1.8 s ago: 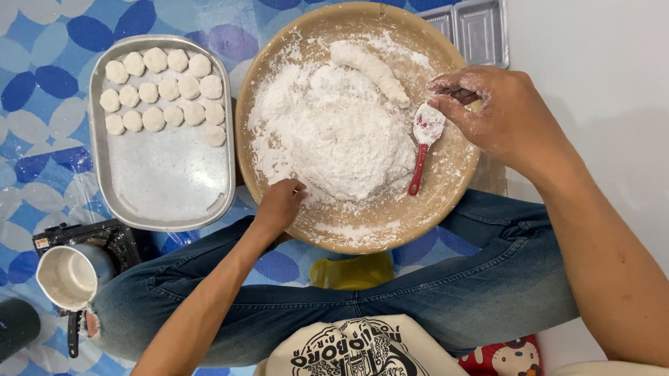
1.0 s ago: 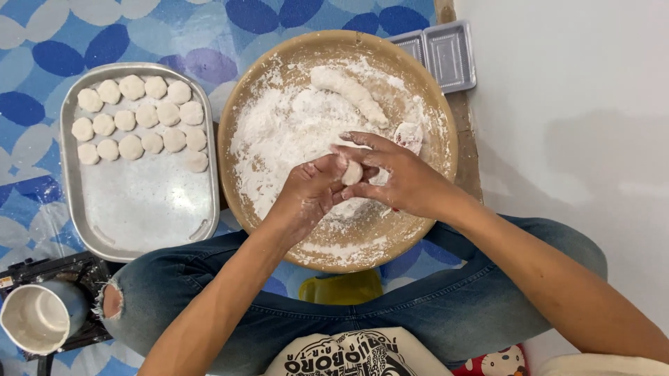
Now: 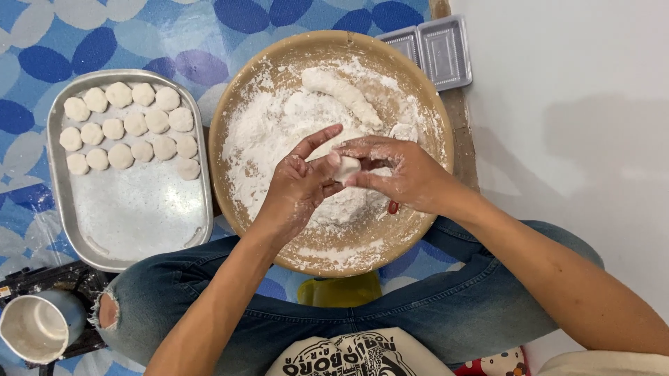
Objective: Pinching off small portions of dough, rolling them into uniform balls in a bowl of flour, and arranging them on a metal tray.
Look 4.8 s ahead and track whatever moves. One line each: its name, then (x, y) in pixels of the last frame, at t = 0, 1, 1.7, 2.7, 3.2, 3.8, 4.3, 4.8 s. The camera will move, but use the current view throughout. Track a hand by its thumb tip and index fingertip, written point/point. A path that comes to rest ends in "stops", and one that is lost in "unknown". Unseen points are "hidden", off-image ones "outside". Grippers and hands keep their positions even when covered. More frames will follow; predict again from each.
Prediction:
small white dough piece: (347, 168) (348, 144) (346, 149) (347, 156) (348, 157) (338, 151) (348, 161) (345, 148)
left hand: (334, 158)/(338, 130) (345, 156)/(333, 129) (347, 162)/(332, 140) (339, 159)/(333, 142) (348, 172)/(343, 153) (331, 151)/(327, 141) (340, 157)/(335, 143) (347, 165)/(332, 133)
right hand: (345, 180)/(339, 159) (355, 157)/(356, 135) (354, 163)/(357, 142) (359, 158)/(358, 137) (361, 164)/(363, 148) (351, 161)/(352, 140) (361, 157)/(357, 138) (359, 155)/(355, 134)

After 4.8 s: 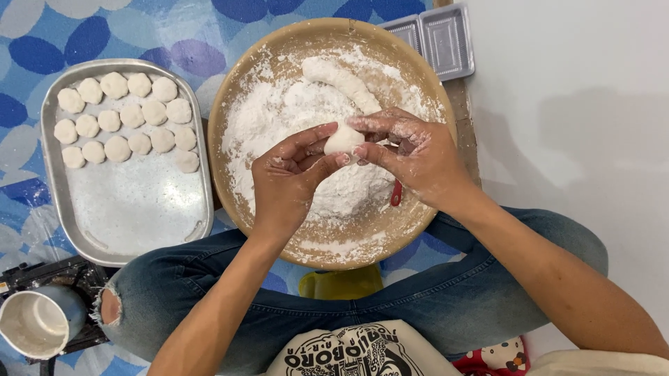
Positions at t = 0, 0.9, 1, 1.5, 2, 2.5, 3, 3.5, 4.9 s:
small white dough piece: (344, 142) (345, 151) (345, 151) (345, 150) (343, 151) (339, 152) (307, 151) (182, 141) (160, 166)
left hand: (347, 159)/(331, 127) (336, 153)/(329, 126) (336, 150)/(330, 126) (333, 147)/(314, 111) (335, 156)/(329, 139) (332, 159)/(318, 119) (300, 158)/(290, 134) (166, 150)/(156, 124) (153, 161)/(146, 155)
right hand: (359, 149)/(354, 127) (360, 147)/(357, 124) (359, 146)/(355, 123) (352, 145)/(353, 121) (352, 157)/(356, 135) (354, 150)/(353, 131) (319, 149)/(318, 108) (193, 138)/(194, 117) (406, 104)/(411, 93)

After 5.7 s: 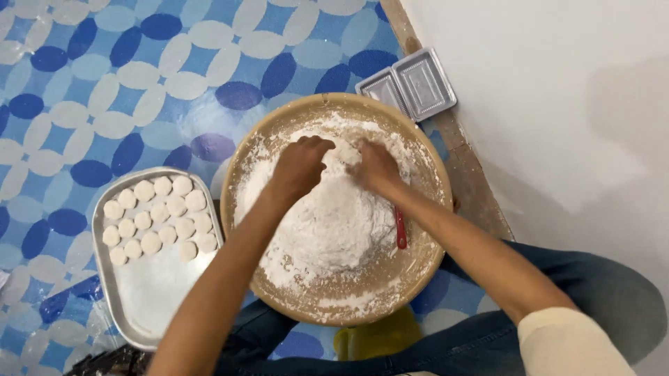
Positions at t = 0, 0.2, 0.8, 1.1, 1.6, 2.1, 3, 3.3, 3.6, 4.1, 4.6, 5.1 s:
small white dough piece: hidden hidden hidden (359, 138) (355, 151) (362, 146) (306, 172) (272, 207) (257, 230) hidden hidden hidden
log of white dough: (341, 149) (347, 146) (334, 138) (312, 129) (301, 133) stops
left hand: (320, 166)/(330, 146) (331, 158)/(340, 131) (327, 165)/(330, 135) (353, 159)/(351, 124) (349, 161)/(353, 119) (356, 157)/(357, 146) (274, 121)/(322, 113) (239, 153)/(284, 136) (190, 189)/(265, 153) (203, 204)/(264, 149) (254, 214)/(303, 156) (193, 223)/(262, 157)
right hand: (348, 175)/(356, 153) (358, 168)/(359, 151) (354, 160)/(356, 141) (355, 148)/(353, 133) (358, 160)/(354, 150) (361, 157)/(363, 145) (312, 199)/(304, 171) (266, 213)/(259, 193) (231, 272)/(213, 217) (233, 267)/(205, 171) (228, 281)/(217, 182) (235, 331)/(214, 245)

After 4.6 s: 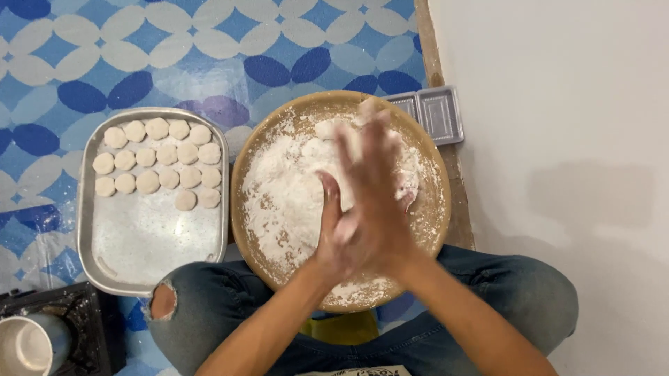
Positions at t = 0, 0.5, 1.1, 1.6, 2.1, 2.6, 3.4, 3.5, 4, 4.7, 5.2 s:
small white dough piece: hidden hidden hidden hidden hidden hidden hidden hidden (364, 239) (363, 249) (345, 233)
left hand: (320, 178)/(371, 141) (259, 171)/(328, 133) (328, 190)/(342, 155) (260, 169)/(335, 137) (309, 156)/(377, 151) (287, 179)/(346, 159) (292, 188)/(378, 181) (292, 177)/(354, 152) (312, 174)/(369, 151) (331, 178)/(361, 167) (319, 184)/(347, 152)
right hand: (318, 225)/(342, 133) (314, 273)/(302, 191) (314, 229)/(321, 144) (324, 248)/(304, 201) (316, 220)/(345, 127) (302, 300)/(280, 215) (344, 248)/(339, 135) (284, 318)/(276, 188) (363, 239)/(363, 148) (434, 227)/(351, 142) (332, 242)/(325, 168)

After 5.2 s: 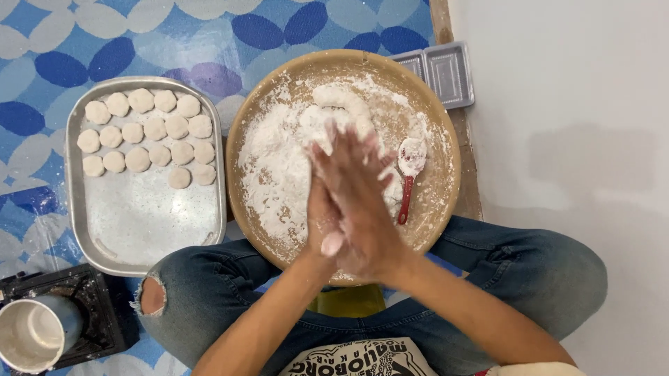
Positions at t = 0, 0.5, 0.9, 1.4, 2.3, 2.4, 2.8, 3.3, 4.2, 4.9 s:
small white dough piece: (344, 219) (319, 202) (324, 196) (323, 177) (320, 151) (320, 140) (309, 146) hidden hidden hidden
left hand: (315, 166)/(345, 128) (263, 190)/(282, 82) (341, 230)/(317, 101) (342, 191)/(351, 163) (296, 153)/(331, 132) (314, 158)/(310, 123) (323, 157)/(316, 134) (282, 120)/(277, 117) (260, 165)/(275, 116) (285, 143)/(290, 101)
right hand: (327, 232)/(315, 150) (364, 180)/(324, 166) (335, 210)/(313, 179) (325, 214)/(313, 191) (348, 196)/(325, 144) (347, 192)/(335, 133) (333, 197)/(378, 111) (478, 152)/(520, 81) (557, 140)/(601, 89) (542, 153)/(582, 96)

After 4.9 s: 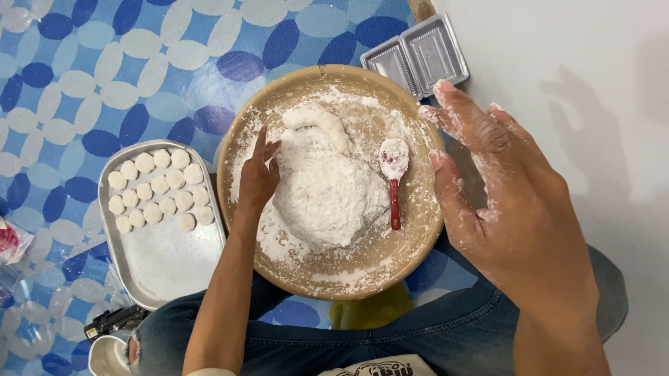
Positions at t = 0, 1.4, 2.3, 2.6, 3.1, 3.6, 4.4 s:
small white dough piece: hidden hidden hidden hidden hidden (281, 159) (294, 154)
red plastic spoon: (394, 180) (394, 180) (395, 174) (401, 150) (365, 151) (327, 167) (326, 180)
left hand: (274, 163)/(262, 126) (314, 150)/(309, 138) (285, 145)/(286, 134) (289, 147)/(285, 136) (313, 136)/(318, 141) (306, 154)/(272, 116) (307, 160)/(288, 126)
right hand: (439, 165)/(451, 93) (440, 167)/(438, 115) (394, 195)/(402, 190) (399, 163)/(408, 157) (370, 176)/(384, 168) (341, 193)/(348, 179) (344, 202)/(344, 193)

